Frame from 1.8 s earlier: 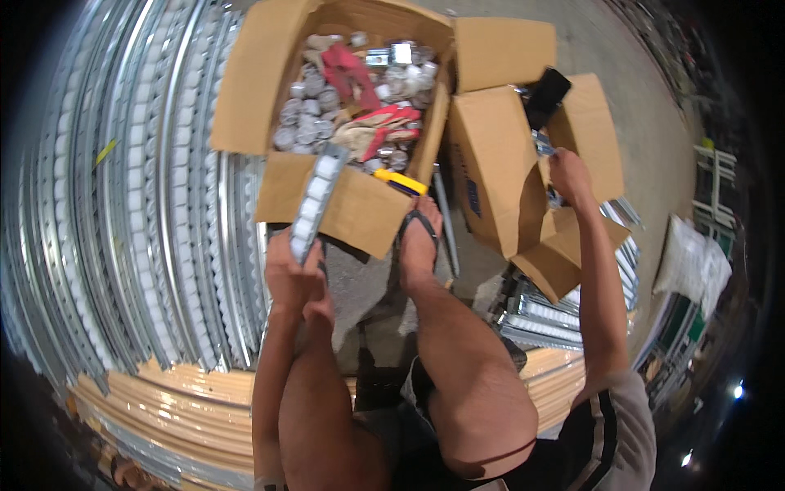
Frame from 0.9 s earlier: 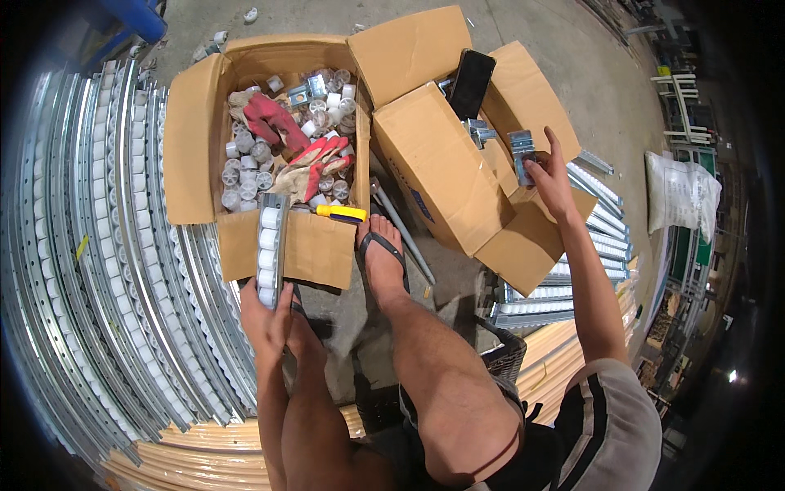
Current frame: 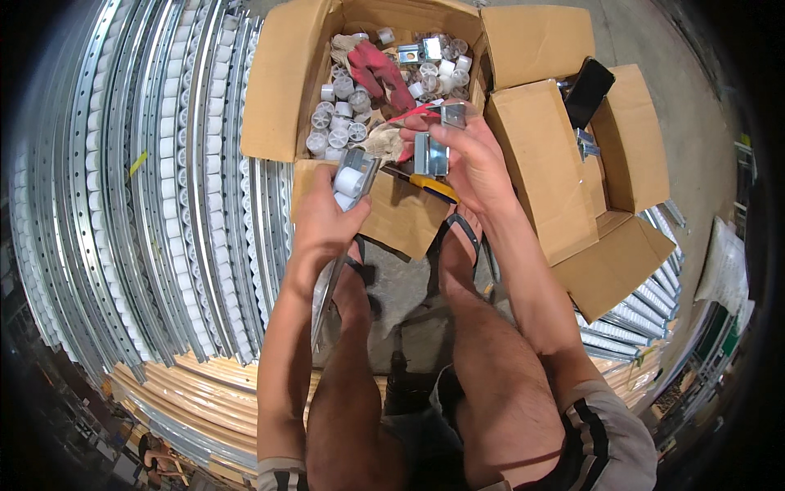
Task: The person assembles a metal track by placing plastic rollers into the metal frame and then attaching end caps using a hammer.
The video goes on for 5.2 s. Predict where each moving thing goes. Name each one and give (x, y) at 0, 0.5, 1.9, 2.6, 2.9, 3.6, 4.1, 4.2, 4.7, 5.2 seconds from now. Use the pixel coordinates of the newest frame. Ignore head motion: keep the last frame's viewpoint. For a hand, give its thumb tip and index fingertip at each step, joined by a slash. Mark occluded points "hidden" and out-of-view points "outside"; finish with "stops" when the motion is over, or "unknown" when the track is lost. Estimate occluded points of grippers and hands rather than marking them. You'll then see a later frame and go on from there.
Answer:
metal track with white rollers: (347, 196) (351, 214) (357, 225) (368, 232) (367, 234) (369, 239) (370, 238) (369, 239) (368, 237) (366, 232)
shiny metal end cap bracket: (437, 141) (414, 134) (407, 123) stops
hammer with steel handle: (491, 258) hidden (481, 217) (408, 187) (420, 187) (450, 189) (445, 200) (440, 195) (474, 186) (447, 187)
left hand: (367, 200)/(342, 183) (375, 215)/(350, 157) (368, 238)/(344, 219) (367, 244)/(351, 228) (367, 248)/(349, 231) (368, 251)/(350, 235) (371, 250)/(352, 234) (370, 251)/(351, 236) (367, 249)/(350, 236) (370, 251)/(346, 231)
right hand: (435, 130)/(437, 106) (414, 110)/(426, 108) (493, 236)/(495, 237) (462, 215)/(464, 220) (467, 211)/(476, 219) (474, 216)/(483, 226) (469, 223)/(477, 229) (468, 224)/(475, 229) (476, 219)/(481, 228) (480, 213)/(492, 226)

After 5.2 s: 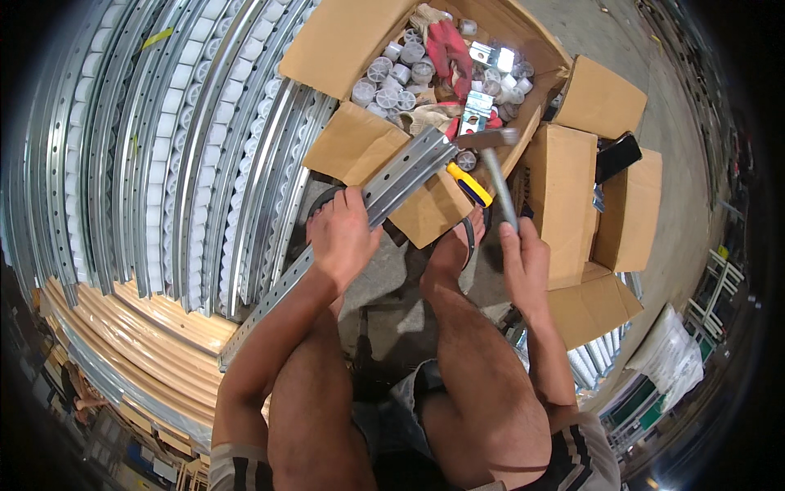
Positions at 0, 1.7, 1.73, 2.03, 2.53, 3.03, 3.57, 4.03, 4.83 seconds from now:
metal track with white rollers: (377, 203) (383, 199) (382, 200) (359, 202) (368, 187) (411, 153) (375, 136) (383, 153) (386, 146)
shiny metal end cap bracket: (476, 114) (476, 114) (476, 114) (476, 114) (476, 114) (475, 120) (464, 117) (443, 114) (434, 124)
hammer with steel handle: (500, 189) (509, 165) (523, 169) (509, 277) (483, 267) (492, 274) stops
left hand: (373, 224)/(356, 194) (376, 226)/(363, 195) (377, 226)/(363, 194) (369, 224)/(352, 187) (385, 209)/(351, 180) (422, 171)/(398, 136) (397, 153)/(370, 130) (399, 165)/(375, 138) (421, 148)/(372, 135)
right hand: (509, 224)/(512, 239) (530, 205)/(535, 224) (533, 207)/(535, 227) (504, 303)/(501, 320) (473, 290)/(474, 304) (478, 89)/(496, 93) (479, 98)/(485, 99) (454, 84)/(467, 83) (450, 90)/(464, 90)

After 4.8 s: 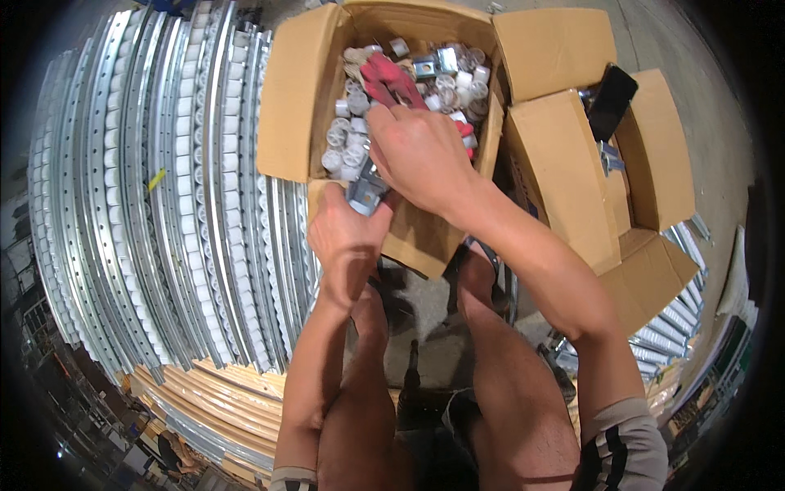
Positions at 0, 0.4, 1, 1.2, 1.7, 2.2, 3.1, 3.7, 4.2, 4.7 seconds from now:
metal track with white rollers: (361, 205) (369, 210) (381, 211) (382, 210) (373, 214) (381, 218) (389, 210) (337, 278) (345, 277) (342, 282)
shiny metal end cap bracket: (370, 180) (378, 185) (395, 170) (396, 168) (387, 172) (395, 176) (401, 176) (399, 178) (401, 158) (405, 170)
hammer with steel handle: (510, 290) (510, 290) (510, 290) (512, 271) (519, 280) (488, 160) (496, 118) (503, 85) (495, 87) (460, 131)
left hand: (391, 195)/(346, 199) (401, 202)/(358, 177) (415, 199)/(373, 178) (416, 196)/(372, 177) (410, 199)/(368, 186) (417, 205)/(374, 193) (416, 204)/(372, 192) (408, 203)/(366, 191) (344, 310)/(320, 301) (339, 320)/(315, 311)
right hand: (380, 137)/(390, 131) (384, 142)/(395, 136) (493, 173)/(502, 188) (513, 287)/(524, 283) (519, 300)/(523, 295) (514, 183)/(514, 186) (511, 142)/(507, 128) (515, 124)/(518, 117) (508, 111)/(515, 105) (483, 162)/(487, 153)

